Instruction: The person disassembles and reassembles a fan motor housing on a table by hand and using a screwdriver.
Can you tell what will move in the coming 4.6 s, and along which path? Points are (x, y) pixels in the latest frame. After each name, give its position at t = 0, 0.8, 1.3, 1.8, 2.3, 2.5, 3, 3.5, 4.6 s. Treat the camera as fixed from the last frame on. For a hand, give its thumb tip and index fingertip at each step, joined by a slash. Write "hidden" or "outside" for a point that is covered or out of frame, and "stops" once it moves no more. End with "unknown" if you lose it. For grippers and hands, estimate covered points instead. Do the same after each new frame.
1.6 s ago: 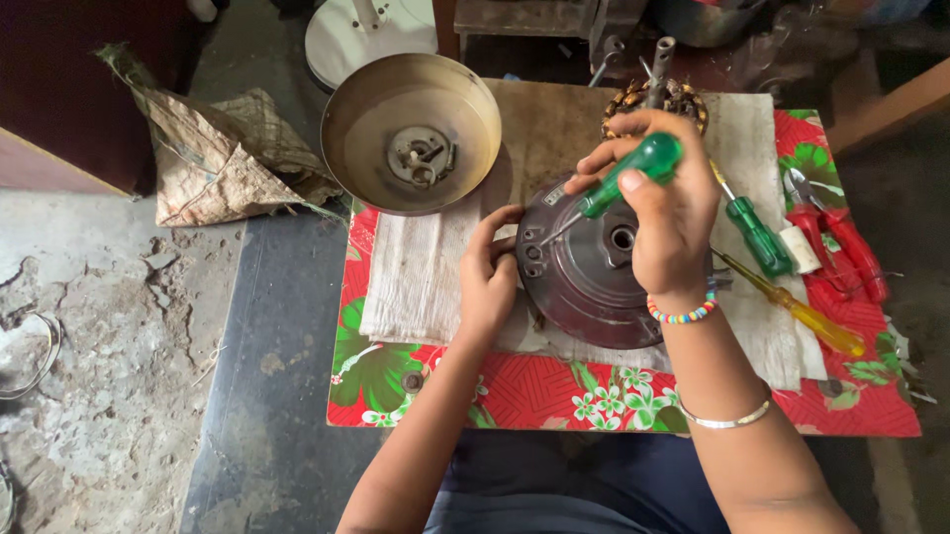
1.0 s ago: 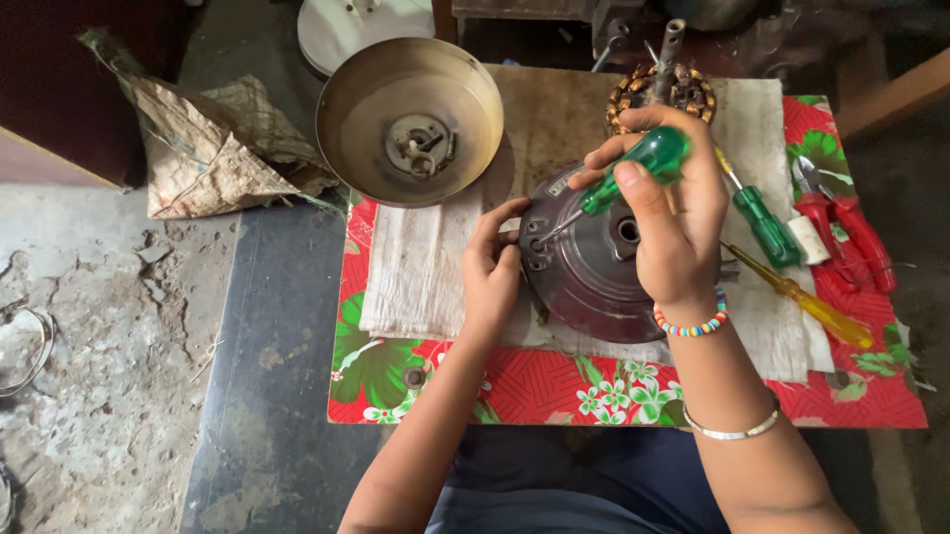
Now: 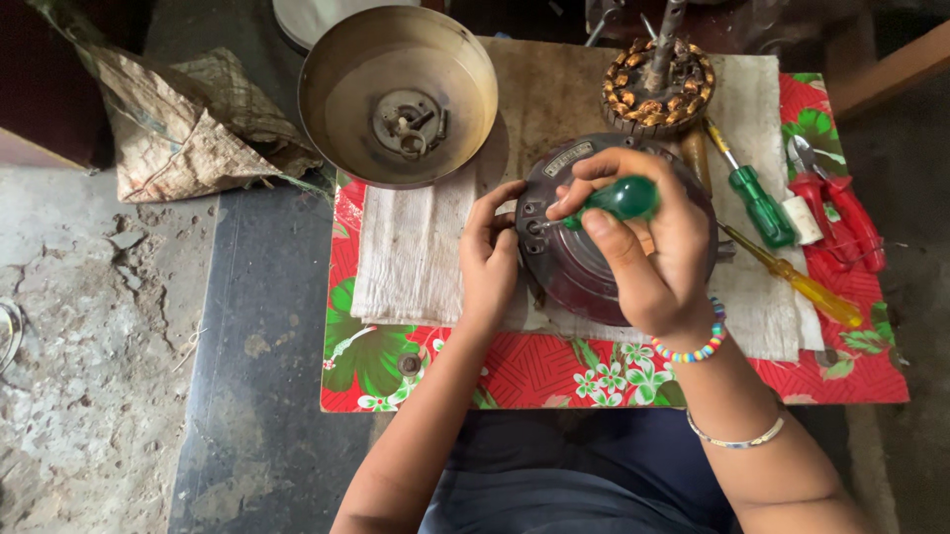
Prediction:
large green-handled screwdriver: (597, 209) (576, 163) (586, 141) (580, 181) (605, 170) (598, 166) (602, 182) (613, 162) (595, 159)
left hand: (510, 237)/(520, 185) (512, 239)/(522, 191) (512, 243)/(528, 190) (510, 245)/(531, 190) (510, 254)/(535, 200) (510, 256)/(534, 202) (508, 256)/(534, 203) (511, 255)/(529, 197) (513, 249)/(522, 192)
right hand: (596, 210)/(593, 165) (534, 209)/(561, 170) (551, 99)/(576, 130) (617, 162)/(581, 126) (590, 163)/(601, 136) (540, 159)/(602, 146) (601, 132)/(614, 145) (661, 93)/(651, 108) (625, 93)/(633, 83)

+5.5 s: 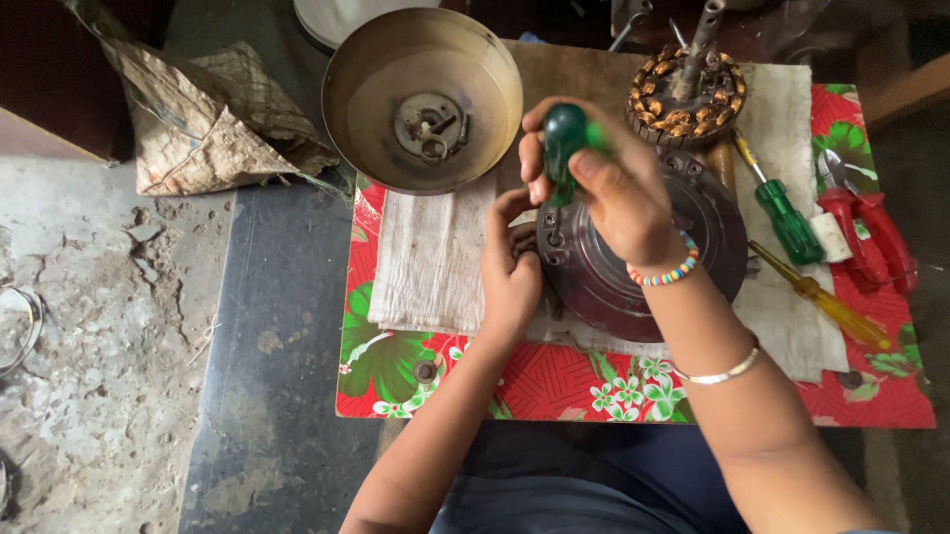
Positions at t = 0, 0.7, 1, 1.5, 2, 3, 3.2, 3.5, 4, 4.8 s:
large green-handled screwdriver: (563, 166) (602, 174) (637, 167) (621, 165) (631, 179) (629, 178) (622, 181) (658, 186) (628, 198) (617, 192)
left hand: (528, 260)/(523, 193) (530, 260)/(503, 187) (530, 259)/(506, 187) (529, 260)/(520, 191) (528, 260)/(524, 192) (527, 260)/(526, 193) stops
right hand: (585, 155)/(541, 126) (598, 178)/(633, 132) (619, 112)/(669, 103) (647, 156)/(596, 111) (625, 165)/(658, 124) (702, 159)/(617, 156) (700, 139)/(630, 149) (703, 142)/(682, 139) (653, 179)/(630, 164) (597, 159)/(625, 157)

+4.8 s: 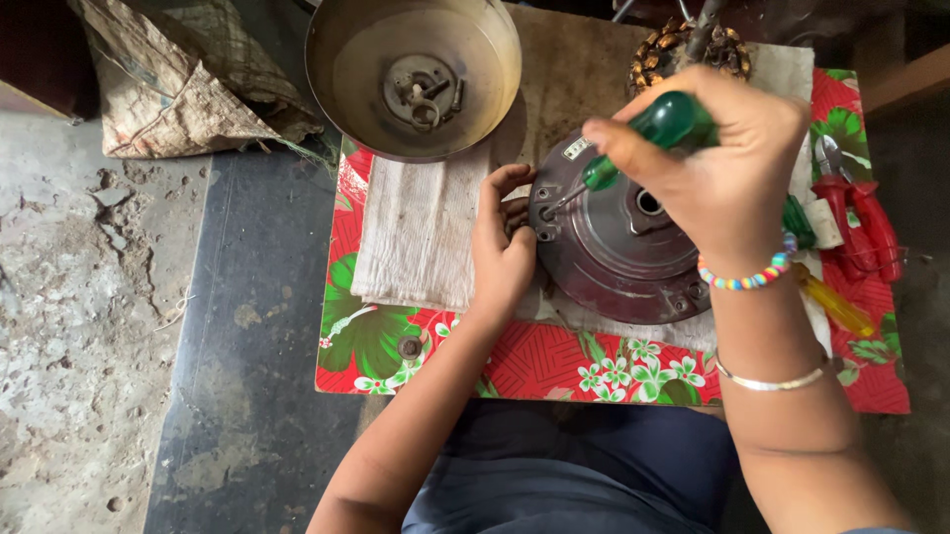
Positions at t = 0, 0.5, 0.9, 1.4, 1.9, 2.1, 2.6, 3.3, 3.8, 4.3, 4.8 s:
large green-handled screwdriver: (616, 162) (629, 148) (887, 177) (734, 159) (748, 159) (752, 158) (794, 103) (616, 136) (622, 124) (611, 145) (609, 151)
left hand: (523, 238)/(523, 170) (532, 236)/(523, 165) (624, 266)/(543, 156) (629, 272)/(548, 158) (633, 271)/(551, 157) (627, 267)/(543, 153) (515, 204)/(531, 168) (519, 232)/(533, 165) stops
right hand: (597, 124)/(626, 122) (626, 83)/(684, 110) (808, 74)/(848, 56) (706, 140)/(723, 147) (720, 140)/(739, 148) (723, 139)/(741, 145) (825, 8)/(820, 43) (635, 68)/(668, 41) (630, 87)/(647, 45) (608, 119)/(636, 77) (572, 95)/(636, 80)

